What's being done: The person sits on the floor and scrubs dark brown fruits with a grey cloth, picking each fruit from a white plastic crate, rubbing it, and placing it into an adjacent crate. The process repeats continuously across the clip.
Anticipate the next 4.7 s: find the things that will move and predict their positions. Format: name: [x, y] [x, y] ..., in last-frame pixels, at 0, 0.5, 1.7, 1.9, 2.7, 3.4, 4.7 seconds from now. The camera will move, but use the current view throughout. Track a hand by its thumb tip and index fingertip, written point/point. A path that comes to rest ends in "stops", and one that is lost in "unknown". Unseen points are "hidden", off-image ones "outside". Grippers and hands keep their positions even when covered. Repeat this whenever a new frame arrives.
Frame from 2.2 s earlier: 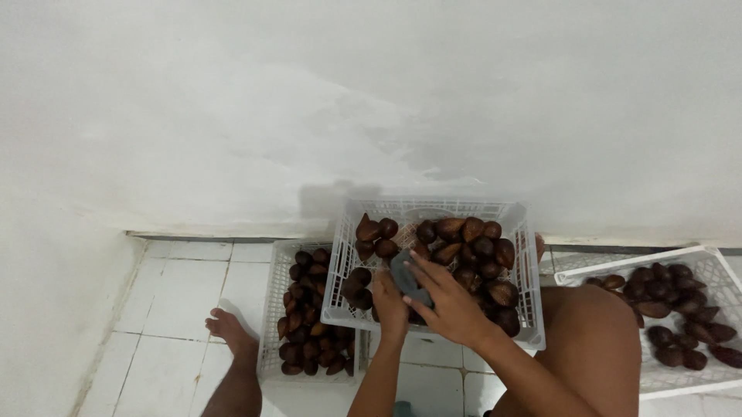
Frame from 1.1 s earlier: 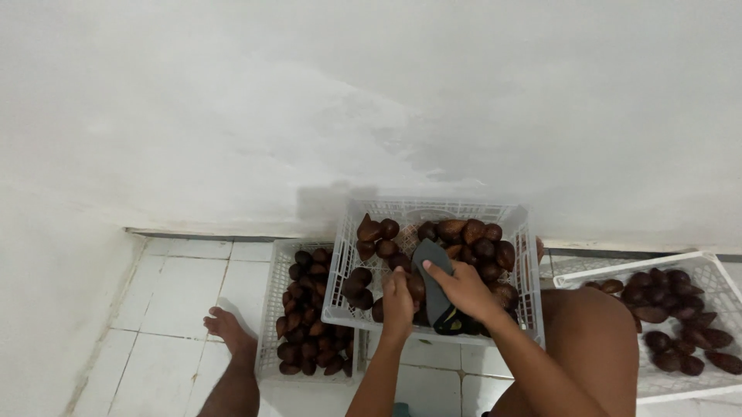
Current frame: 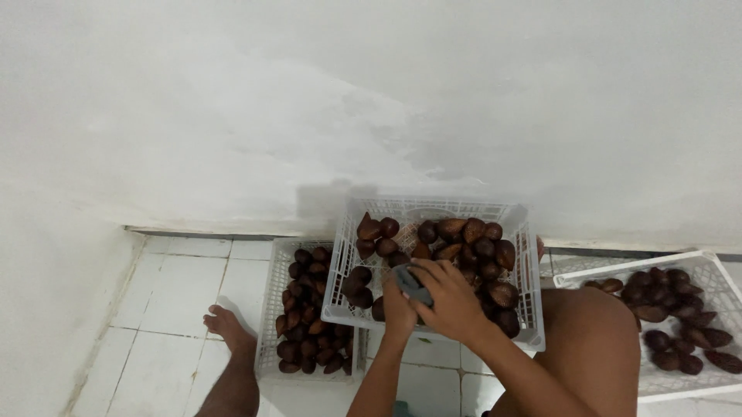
grey cloth: [409, 284] [433, 277] [445, 272] [453, 277] [444, 261] [423, 263] [414, 277]
dark brown salak fruit: [413, 280] [408, 273] [423, 272] [428, 276] [427, 271] [422, 289] [391, 289]
left hand: [395, 268]/[409, 265] [393, 249]/[388, 252] [424, 276]/[419, 255] [433, 283]/[426, 256] [439, 279]/[417, 275] [436, 288]/[428, 276] [390, 308]/[386, 275]
right hand: [412, 294]/[408, 267] [420, 255]/[423, 262] [429, 238]/[437, 255] [431, 240]/[441, 255] [450, 230]/[446, 243] [421, 269]/[431, 258] [395, 281]/[399, 275]

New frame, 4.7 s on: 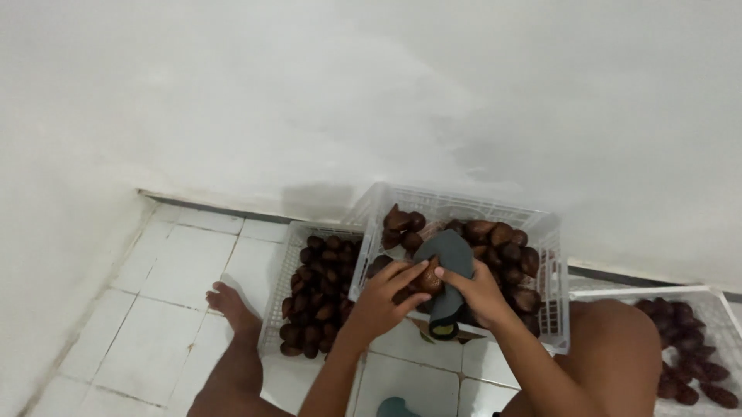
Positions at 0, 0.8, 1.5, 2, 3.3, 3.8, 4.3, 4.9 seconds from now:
grey cloth: [449, 269] [307, 330] [337, 346] [317, 333] [470, 254] [534, 216] [531, 214] [566, 199]
dark brown salak fruit: [428, 277] [292, 336] hidden hidden hidden hidden hidden hidden
left hand: [428, 294]/[428, 262] [227, 282]/[242, 275] [205, 278]/[209, 267] [216, 274]/[232, 271] [455, 229]/[438, 222] [452, 277]/[449, 252] [437, 262]/[435, 249] [500, 275]/[525, 251]
right hand: [431, 270]/[432, 267] [288, 329]/[298, 327] [316, 347]/[341, 333] [296, 335]/[320, 321] [474, 262]/[474, 242] [541, 222]/[554, 202] [535, 223]/[551, 202] [566, 209]/[586, 188]

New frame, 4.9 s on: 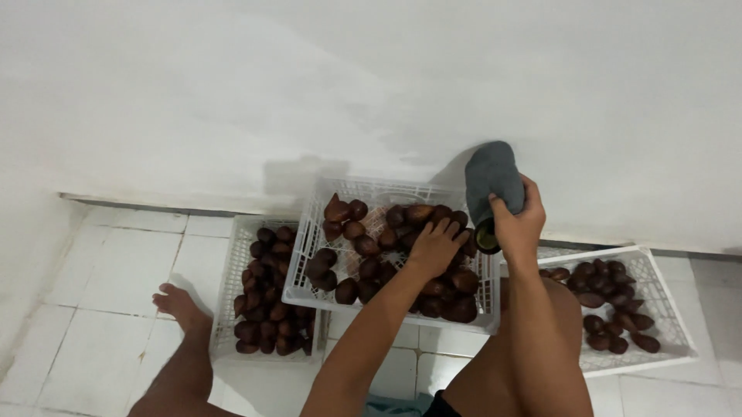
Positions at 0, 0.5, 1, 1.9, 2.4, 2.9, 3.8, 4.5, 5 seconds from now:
grey cloth: [492, 185] [461, 193] [372, 234] [376, 237] [385, 233] [397, 220] [382, 243] [379, 245] [387, 234]
dark brown salak fruit: hidden [399, 239] [360, 250] [371, 248] [376, 246] [383, 247] [377, 259] [378, 261] [383, 253]
left hand: [441, 260]/[464, 235] [404, 247]/[399, 226] [380, 237]/[374, 227] [376, 242]/[373, 232] [367, 241]/[374, 234] [375, 244]/[385, 236] [371, 244]/[373, 232] [371, 247]/[376, 233] [371, 245]/[379, 235]
right hand: [491, 196]/[511, 173] [464, 208]/[482, 179] [393, 256]/[364, 242] [399, 254]/[376, 224] [408, 249]/[392, 215] [413, 238]/[405, 200] [406, 257]/[380, 238] [405, 258]/[380, 238] [412, 251]/[393, 222]

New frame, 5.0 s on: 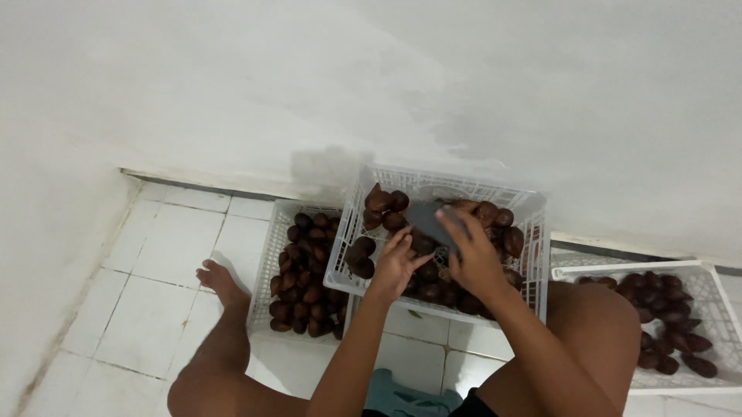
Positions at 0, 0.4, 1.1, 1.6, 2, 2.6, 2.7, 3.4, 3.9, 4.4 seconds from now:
grey cloth: [430, 222] [434, 217] [434, 224] [423, 231] [429, 223] [449, 215] [453, 217] [433, 239] [433, 231] [438, 237]
left hand: [411, 233]/[419, 224] [419, 238]/[420, 220] [420, 245]/[409, 220] [407, 244]/[403, 218] [420, 245]/[425, 231] [425, 251]/[419, 231] [423, 249]/[411, 231] [438, 256]/[427, 243] [420, 236]/[426, 242] [439, 258]/[429, 245]
right hand: [454, 241]/[438, 210] [456, 240]/[441, 201] [457, 237]/[442, 209] [448, 243]/[428, 223] [453, 236]/[432, 214] [467, 234]/[455, 200] [464, 238]/[461, 199] [435, 238]/[434, 223] [440, 232]/[441, 220] [438, 221]/[435, 234]

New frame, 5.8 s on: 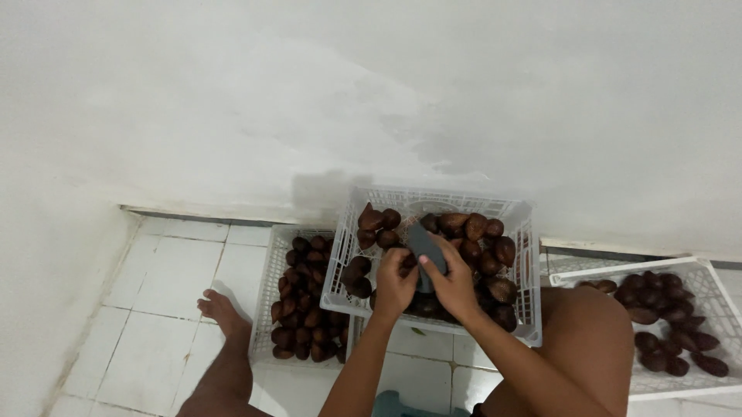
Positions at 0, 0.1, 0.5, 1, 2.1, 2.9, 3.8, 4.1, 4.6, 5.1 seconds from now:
grey cloth: [425, 251] [423, 252] [438, 251] [431, 255] [441, 261] [437, 263] [446, 266] [444, 263] [408, 259] [279, 266]
dark brown salak fruit: [409, 263] [410, 266] [421, 255] [419, 267] [422, 257] [421, 256] [418, 250] [426, 266] [381, 261] [258, 270]
left hand: [416, 260]/[413, 259] [420, 263]/[417, 264] [425, 260]/[414, 250] [431, 272]/[424, 262] [427, 263]/[415, 253] [420, 262]/[410, 254] [410, 255]/[408, 252] [432, 268]/[427, 251] [391, 272]/[386, 248] [266, 279]/[257, 251]
right hand: [423, 255]/[426, 237] [418, 254]/[420, 238] [438, 225]/[441, 234] [424, 248]/[429, 241] [439, 231]/[433, 243] [441, 238]/[432, 251] [433, 229]/[432, 243] [431, 246]/[443, 238] [385, 260]/[405, 236] [258, 284]/[275, 251]

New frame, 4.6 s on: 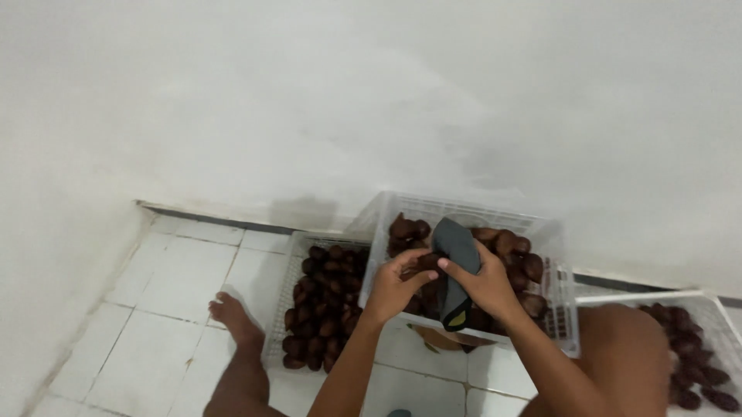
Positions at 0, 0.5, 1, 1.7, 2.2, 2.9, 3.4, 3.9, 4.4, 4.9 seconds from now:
grey cloth: [457, 262] [332, 260] [296, 273] [334, 303] [284, 295] [525, 230] [555, 202] [554, 199] [542, 207] [514, 231]
dark brown salak fruit: [429, 263] [309, 264] [284, 270] hidden hidden hidden hidden hidden hidden hidden
dark brown salak fruit: hidden [432, 260] [432, 260] [432, 260] [432, 260] [432, 260] [456, 255] [463, 248] [472, 240] [460, 259]
left hand: [441, 273]/[432, 251] [316, 273]/[307, 246] [231, 267]/[225, 258] [239, 272]/[233, 264] [266, 270]/[272, 286] [351, 272]/[357, 265] [461, 257]/[458, 245] [468, 244]/[454, 228] [474, 253]/[465, 224] [466, 266]/[461, 241]
right hand: [438, 260]/[451, 241] [313, 276]/[327, 246] [270, 263]/[306, 265] [322, 299]/[344, 300] [276, 297]/[281, 283] [512, 230]/[523, 218] [542, 197]/[553, 191] [544, 196]/[550, 191] [533, 210]/[544, 198] [499, 239]/[512, 220]

